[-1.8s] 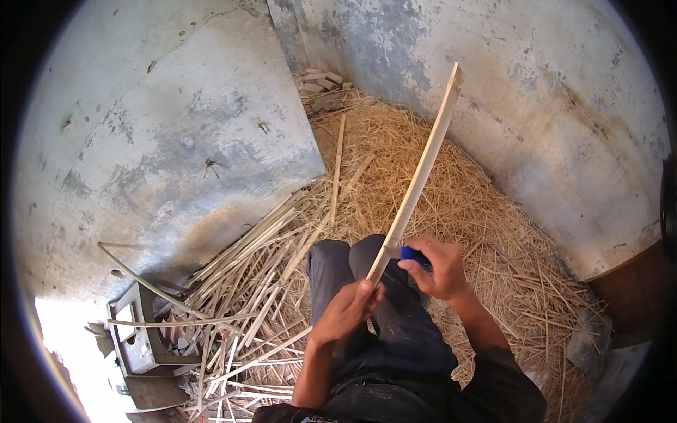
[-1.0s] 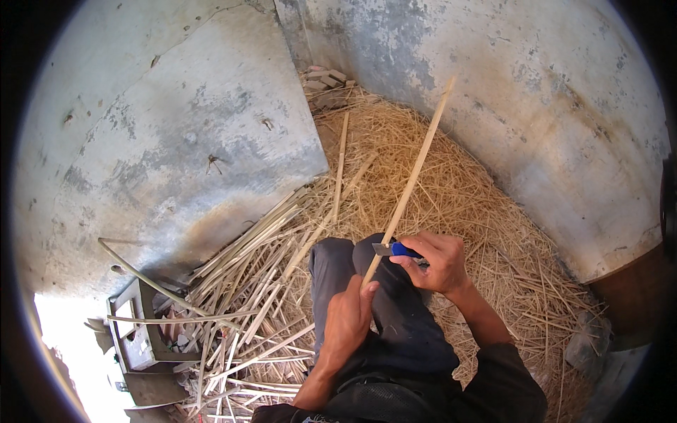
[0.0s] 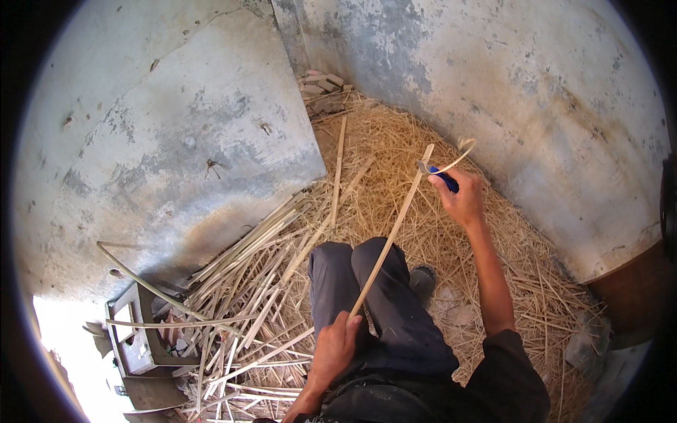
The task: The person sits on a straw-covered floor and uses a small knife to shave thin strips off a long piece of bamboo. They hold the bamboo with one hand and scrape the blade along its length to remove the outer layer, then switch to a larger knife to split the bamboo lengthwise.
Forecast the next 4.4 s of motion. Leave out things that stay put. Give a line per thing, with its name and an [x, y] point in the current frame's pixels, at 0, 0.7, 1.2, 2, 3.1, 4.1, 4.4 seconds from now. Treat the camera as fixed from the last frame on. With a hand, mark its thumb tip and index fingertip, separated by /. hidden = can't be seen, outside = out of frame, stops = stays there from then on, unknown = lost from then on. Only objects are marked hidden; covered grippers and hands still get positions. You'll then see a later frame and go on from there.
long pale bamboo slat: [388, 245] [388, 235] [408, 234] [393, 198] [396, 173] [402, 189] [395, 200]
small blue-handled knife: [440, 176] [434, 213] [445, 211] [467, 196] [389, 259] [415, 217] [418, 203]
left hand: [357, 318]/[350, 325] [344, 302]/[367, 333] [352, 327]/[358, 305] [346, 305]/[332, 298] [371, 286]/[360, 291] [356, 300]/[348, 311] [353, 308]/[342, 321]
right hand: [432, 176]/[436, 175] [425, 217]/[411, 207] [425, 204]/[412, 203] [471, 194]/[457, 192] [389, 264]/[395, 245] [409, 228]/[415, 211] [412, 212]/[419, 197]

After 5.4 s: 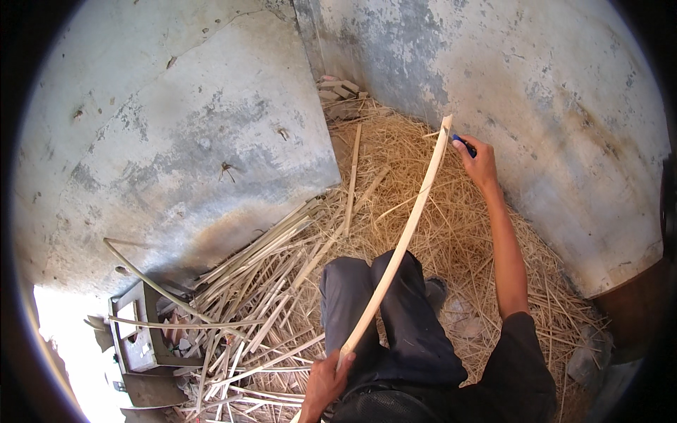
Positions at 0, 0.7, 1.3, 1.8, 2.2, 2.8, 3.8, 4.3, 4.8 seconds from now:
long pale bamboo slat: [398, 256] [387, 254] [382, 206] [395, 185] [388, 180] [401, 215] [388, 205] [387, 251] [382, 262]
small blue-handled knife: [461, 143] [460, 150] [422, 229] [379, 283] [375, 278] [427, 214] [392, 253] [435, 168] [445, 141]
left hand: [351, 355]/[342, 362] [341, 350]/[332, 356] [358, 302]/[341, 312] [376, 288]/[361, 294] [367, 284]/[363, 288] [368, 314]/[358, 324] [363, 307]/[352, 317] [351, 347]/[339, 357] [343, 356]/[333, 364]
right hand: [454, 142]/[457, 139] [462, 135]/[450, 144] [416, 232]/[413, 225] [375, 291]/[379, 274] [375, 285]/[377, 269] [418, 221]/[422, 212] [393, 253]/[399, 240] [425, 170]/[429, 163] [432, 137]/[432, 139]

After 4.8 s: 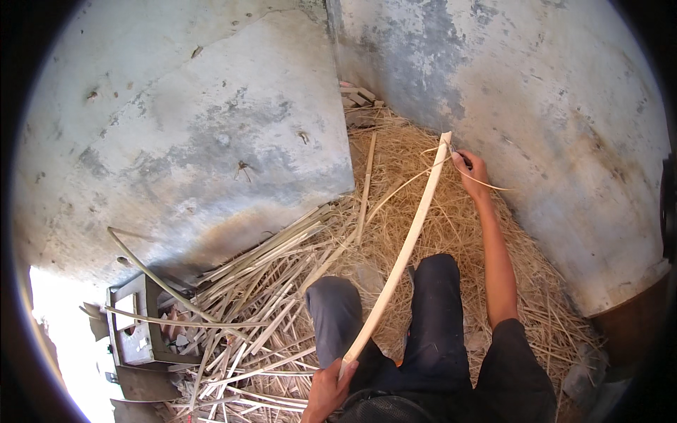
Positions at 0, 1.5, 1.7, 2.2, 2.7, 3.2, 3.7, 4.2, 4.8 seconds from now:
long pale bamboo slat: [397, 273] [370, 220] [365, 222] [325, 217] [325, 202] [317, 185] [402, 169] [410, 172] [402, 180]
small blue-handled knife: [462, 158] [495, 165] [486, 176] [477, 186] [509, 178] [506, 193] [410, 266] [399, 265] [395, 265]
left hand: [354, 365]/[342, 373] [334, 314]/[320, 312] [332, 310]/[317, 314] [319, 305]/[307, 318] [322, 291]/[312, 303] [323, 277]/[314, 292] [389, 276]/[366, 283] [388, 272]/[365, 287] [380, 277]/[364, 290]
right hand: [451, 152]/[450, 154] [512, 153]/[495, 147] [503, 166]/[482, 165] [467, 185]/[463, 185] [494, 178]/[500, 164] [515, 183]/[499, 181] [404, 276]/[406, 256] [396, 273]/[399, 254] [390, 274]/[393, 254]

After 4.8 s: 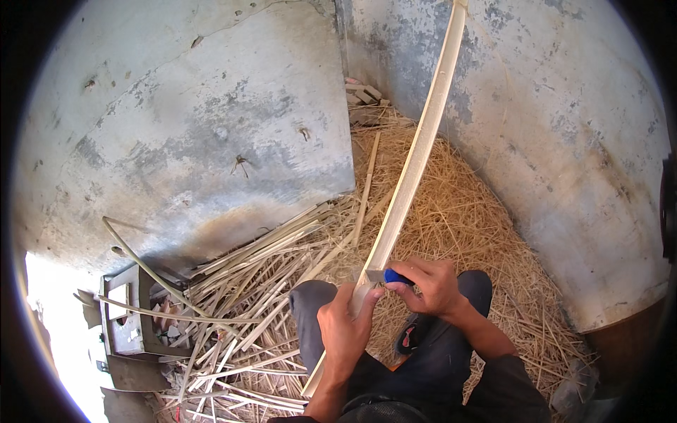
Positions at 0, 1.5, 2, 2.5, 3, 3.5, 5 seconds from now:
long pale bamboo slat: [407, 187] [393, 220] [408, 201] [392, 210] [382, 208] [383, 238] [332, 248]
small blue-handled knife: [394, 277] [459, 226] [384, 294] [385, 283] [379, 281] [407, 240] hidden
left hand: [376, 288]/[359, 300] [357, 319]/[348, 329] [367, 303]/[354, 313] [360, 307]/[346, 322] [353, 312]/[338, 328] [352, 333]/[340, 348] [310, 344]/[305, 356]
right hand: [387, 286]/[392, 265] [449, 224]/[447, 221] [379, 303]/[386, 285] [379, 291]/[387, 275] [373, 288]/[379, 274] [401, 244]/[408, 231] [476, 243]/[484, 246]

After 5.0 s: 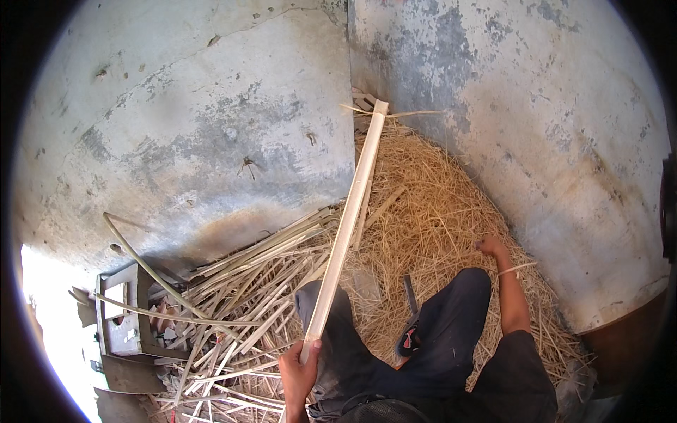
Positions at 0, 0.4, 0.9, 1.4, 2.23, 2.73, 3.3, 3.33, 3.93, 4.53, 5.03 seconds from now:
long pale bamboo slat: [340, 249] [343, 241] [384, 214] [400, 199] [407, 196] [425, 205] [419, 210] [416, 209] [411, 200] [412, 208] [408, 229]
small blue-handled knife: hidden hidden hidden [443, 273] [391, 301] [446, 252] [421, 264] [417, 271] [393, 302] [410, 278] [427, 246]
left hand: [318, 343]/[312, 355] [324, 337]/[317, 351] [353, 316]/[341, 329] [379, 308]/[365, 311] [390, 308]/[375, 309] [388, 313]/[368, 317] [389, 313]/[367, 314] [390, 312]/[368, 313] [389, 305]/[379, 300] [384, 310]/[370, 314] [375, 330]/[362, 338]
right hand: [474, 246]/[481, 249] [482, 358]/[488, 354] [478, 336]/[484, 339] [433, 277]/[437, 263] [387, 311]/[389, 292] [431, 254]/[418, 243] [409, 275]/[412, 260] [406, 282]/[410, 266] [389, 311]/[394, 294] [403, 288]/[416, 271] [421, 253]/[430, 240]

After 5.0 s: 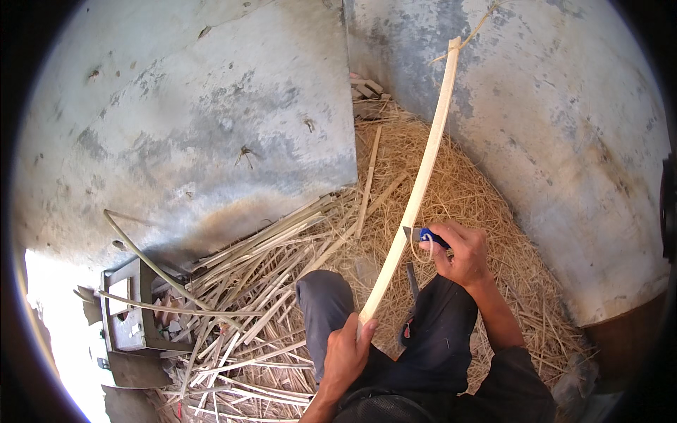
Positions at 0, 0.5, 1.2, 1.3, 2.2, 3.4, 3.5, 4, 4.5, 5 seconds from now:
long pale bamboo slat: [409, 217] [404, 237] [402, 252] [403, 257] [376, 231] [405, 187] [405, 187] [436, 230] [425, 202] [402, 196]
small blue-handled knife: [428, 236] [447, 198] [463, 145] [471, 137] [458, 185] [393, 281] [393, 281] [476, 197] [430, 249] [447, 234]
left hand: [374, 321]/[361, 329] [363, 337]/[350, 344] [358, 352]/[344, 357] [358, 355]/[344, 359] [354, 319]/[335, 327] [377, 292]/[364, 303] [375, 292]/[363, 303] [378, 335]/[363, 343] [383, 308]/[365, 308] [377, 293]/[359, 285]
right hand: [422, 242]/[431, 229] [438, 204]/[445, 193] [457, 143]/[461, 140] [464, 133]/[467, 133] [457, 183]/[450, 187] [386, 292]/[397, 273] [386, 291]/[397, 272] [468, 192]/[469, 191] [404, 254]/[402, 251] [425, 236]/[429, 233]

